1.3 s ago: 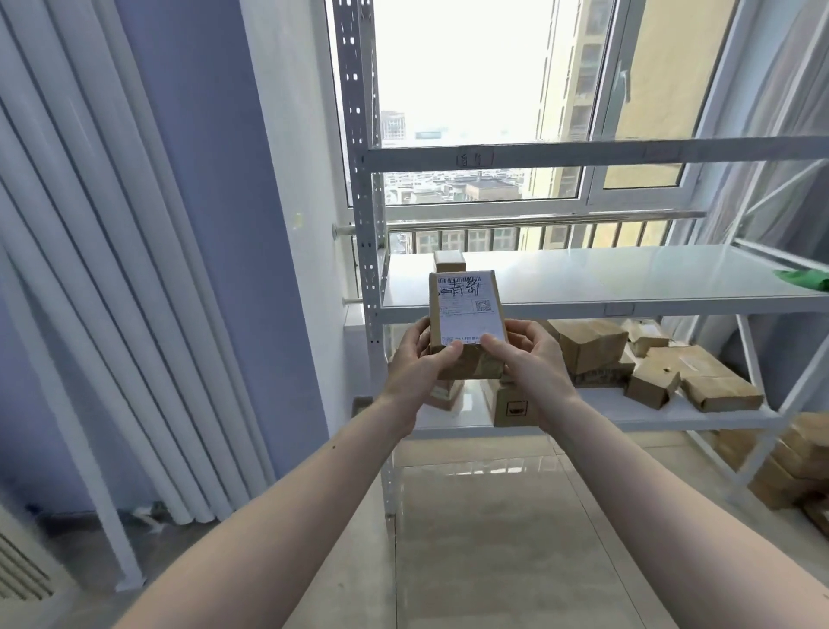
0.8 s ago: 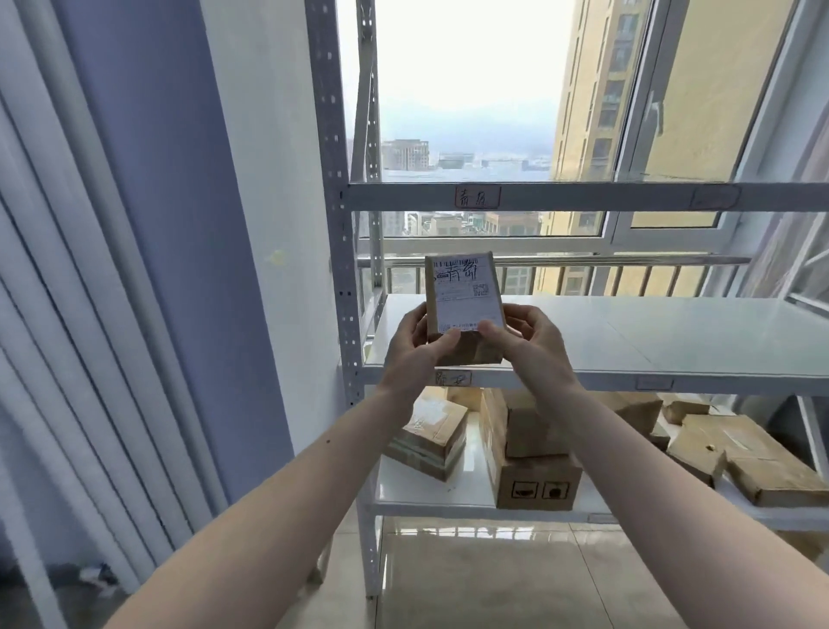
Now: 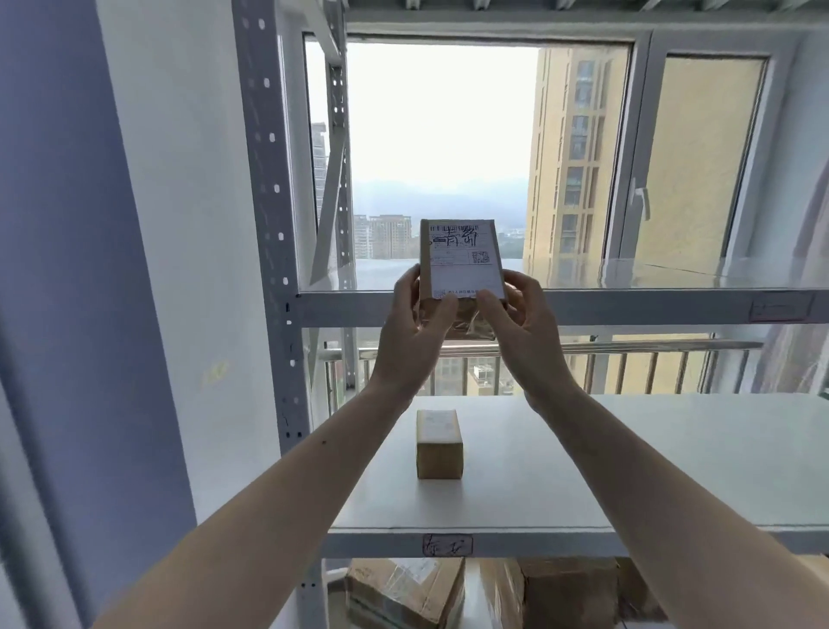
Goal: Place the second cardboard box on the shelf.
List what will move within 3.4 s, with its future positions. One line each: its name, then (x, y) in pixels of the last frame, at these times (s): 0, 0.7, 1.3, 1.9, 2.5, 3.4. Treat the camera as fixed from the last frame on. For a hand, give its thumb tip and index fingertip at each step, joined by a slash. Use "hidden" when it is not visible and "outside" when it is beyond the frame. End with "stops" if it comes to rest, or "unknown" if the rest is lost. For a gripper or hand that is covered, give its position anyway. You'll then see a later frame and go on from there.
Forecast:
brown cardboard box with white label: (461, 275) (460, 251) (456, 257) (457, 255) (453, 251) (449, 250)
left hand: (452, 295)/(431, 265) (460, 271)/(433, 241) (461, 277)/(419, 240) (454, 279)/(432, 247) (447, 270)/(427, 255) (429, 267)/(412, 258)
right hand: (481, 292)/(496, 270) (473, 264)/(477, 242) (466, 264)/(482, 239) (471, 267)/(482, 223) (464, 264)/(473, 232) (464, 268)/(489, 228)

